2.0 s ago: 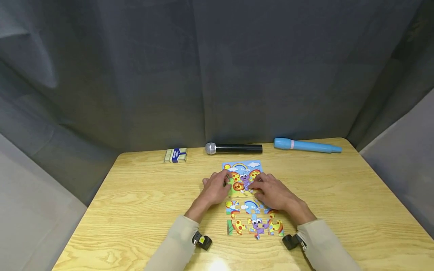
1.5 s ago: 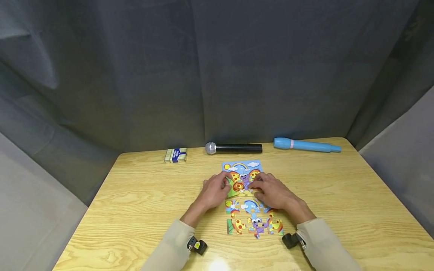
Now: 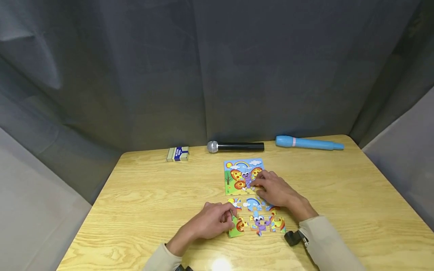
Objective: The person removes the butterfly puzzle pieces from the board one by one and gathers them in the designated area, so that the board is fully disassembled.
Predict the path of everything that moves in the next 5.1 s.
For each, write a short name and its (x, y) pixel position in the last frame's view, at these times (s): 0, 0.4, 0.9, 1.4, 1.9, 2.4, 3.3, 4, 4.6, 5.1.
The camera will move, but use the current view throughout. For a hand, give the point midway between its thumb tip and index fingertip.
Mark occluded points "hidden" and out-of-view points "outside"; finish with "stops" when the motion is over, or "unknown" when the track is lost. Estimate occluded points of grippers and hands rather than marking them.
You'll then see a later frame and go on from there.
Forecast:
green corner puzzle piece: (236, 227) (237, 240) (238, 247) stops
left hand: (241, 219) (241, 230) (243, 235) (244, 225) (243, 200) (244, 187) (249, 183) stops
right hand: (259, 186) (259, 186) (259, 186) (259, 186) (258, 187) (260, 184) (265, 181) stops

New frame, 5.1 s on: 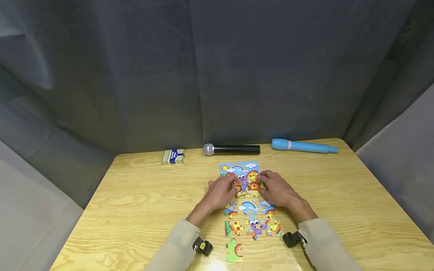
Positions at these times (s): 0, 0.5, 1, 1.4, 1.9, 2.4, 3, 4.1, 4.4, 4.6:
purple butterfly-body puzzle piece: (242, 187) (246, 199) (249, 211) (252, 221) (255, 235) (257, 247) (258, 250) stops
left hand: (244, 185) (246, 195) (249, 208) (252, 218) (254, 231) (254, 240) (256, 238) (252, 196) (251, 192) (253, 189)

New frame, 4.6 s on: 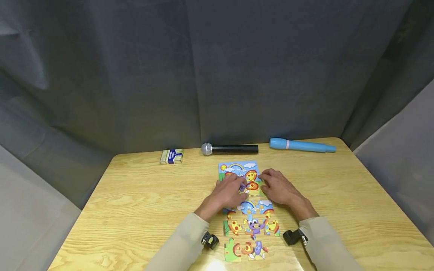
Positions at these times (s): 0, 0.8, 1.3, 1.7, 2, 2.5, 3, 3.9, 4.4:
orange lower-wing corner puzzle piece: (253, 188) (253, 188) (253, 188) (251, 183) (250, 183) (256, 200) (266, 222) (278, 248) (278, 251)
left hand: (252, 188) (253, 186) (254, 184) (256, 175) (254, 176) (261, 192) (269, 213) (280, 238) (279, 235)

